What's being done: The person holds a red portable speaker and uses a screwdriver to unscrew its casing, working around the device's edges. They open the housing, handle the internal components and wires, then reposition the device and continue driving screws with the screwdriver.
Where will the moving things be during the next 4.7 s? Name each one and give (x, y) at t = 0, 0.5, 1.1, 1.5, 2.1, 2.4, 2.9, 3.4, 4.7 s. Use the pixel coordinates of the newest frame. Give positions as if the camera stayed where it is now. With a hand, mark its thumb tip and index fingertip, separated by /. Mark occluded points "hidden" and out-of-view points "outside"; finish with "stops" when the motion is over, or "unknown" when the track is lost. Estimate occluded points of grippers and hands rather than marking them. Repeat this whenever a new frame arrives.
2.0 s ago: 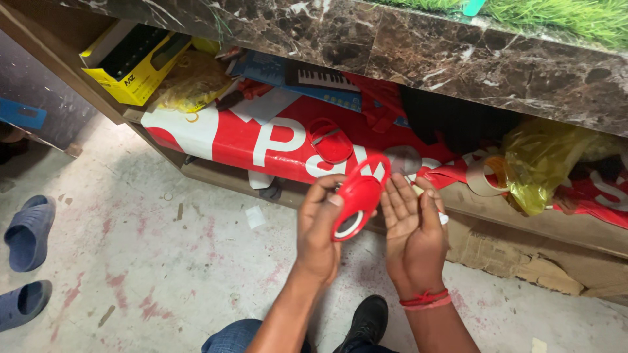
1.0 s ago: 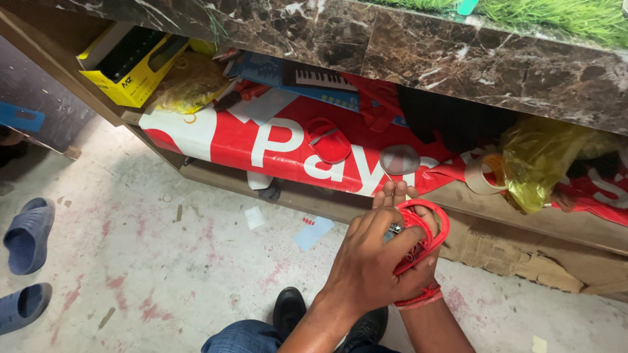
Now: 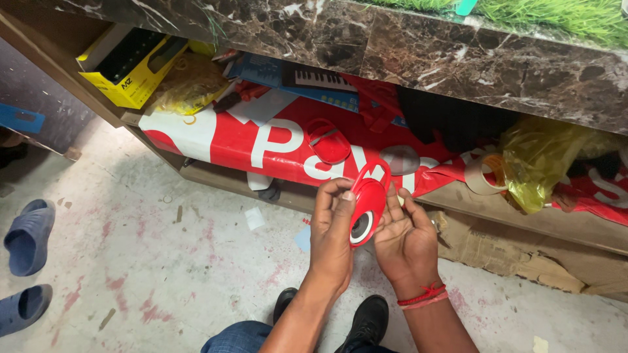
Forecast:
red portable speaker: (367, 206) (364, 205) (391, 214) (393, 215) (354, 202) (334, 191) (306, 191) (306, 185) (301, 181)
small red and white screwdriver: (417, 208) (417, 208) (421, 222) (423, 222) (414, 215) (415, 213) (400, 214) (350, 167) (377, 230)
left hand: (348, 195)/(351, 185) (348, 196)/(350, 186) (405, 234)/(400, 214) (405, 237)/(402, 214) (331, 190)/(337, 183) (297, 183)/(326, 170) (270, 184)/(292, 169) (269, 179)/(294, 162) (256, 177)/(289, 154)
right hand: (410, 197)/(403, 189) (408, 200)/(402, 189) (401, 209)/(388, 188) (406, 202)/(388, 181) (407, 205)/(399, 199) (412, 207)/(404, 203) (388, 211)/(389, 204) (351, 175)/(348, 166) (364, 223)/(374, 218)

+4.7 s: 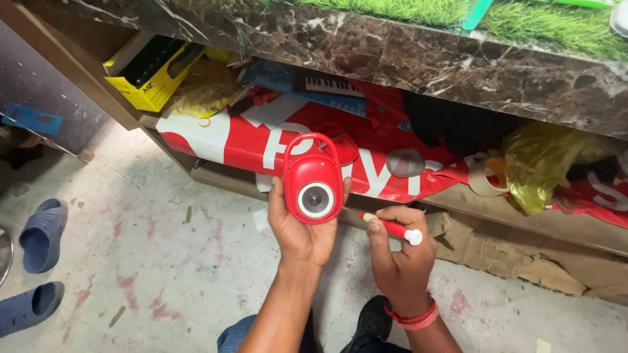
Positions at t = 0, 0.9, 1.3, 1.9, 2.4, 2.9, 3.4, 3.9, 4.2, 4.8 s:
red portable speaker: (314, 180) (311, 181) (321, 181) (326, 183) (324, 180) (324, 179) (338, 180) (403, 216) (399, 213) (371, 203)
small red and white screwdriver: (387, 227) (368, 225) (369, 217) (411, 206) (374, 243) (369, 244) stops
left hand: (272, 176)/(302, 155) (275, 175)/(299, 152) (292, 178)/(310, 154) (295, 178)/(313, 158) (323, 186)/(319, 164) (322, 186)/(315, 164) (335, 194)/(324, 166) (390, 237)/(400, 208) (387, 235)/(396, 203) (365, 216)/(368, 185)
right hand: (374, 220)/(383, 216) (358, 221)/(364, 217) (360, 218)/(372, 204) (403, 213)/(441, 187) (374, 214)/(359, 205) (363, 215)/(345, 206) (360, 217)/(351, 207) (378, 213)/(363, 209) (380, 209)/(362, 207) (373, 211)/(354, 206)

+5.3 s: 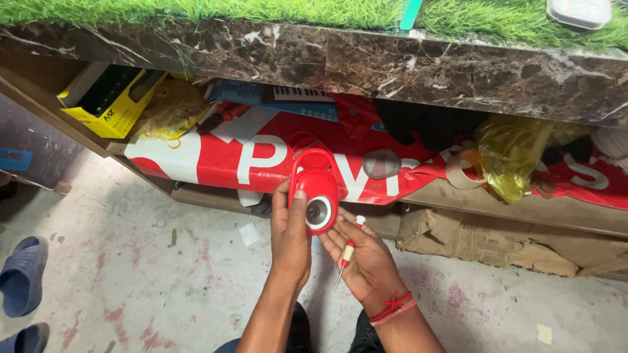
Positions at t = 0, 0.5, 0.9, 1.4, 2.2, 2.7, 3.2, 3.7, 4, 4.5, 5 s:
red portable speaker: (314, 191) (376, 229) (380, 227) (383, 227) (378, 221) (376, 221) (317, 183) (276, 188) (275, 189) (289, 185) (300, 186)
small red and white screwdriver: (348, 251) hidden hidden hidden hidden hidden (361, 244) (343, 176) (355, 161) (397, 195) (417, 203)
left hand: (299, 193)/(302, 179) (382, 262)/(379, 232) (386, 269)/(385, 231) (387, 273)/(347, 188) (387, 264)/(342, 205) (386, 267)/(342, 190) (320, 193)/(310, 167) (250, 193)/(290, 176) (249, 195)/(289, 179) (261, 190)/(308, 172) (272, 193)/(317, 177)
right hand: (340, 219)/(331, 209) (375, 216)/(346, 209) (382, 213)/(344, 198) (388, 213)/(360, 203) (383, 207)/(359, 203) (382, 209)/(357, 203) (354, 219)/(340, 207) (333, 156)/(325, 147) (342, 140)/(336, 134) (428, 182)/(396, 176) (434, 183)/(421, 184)

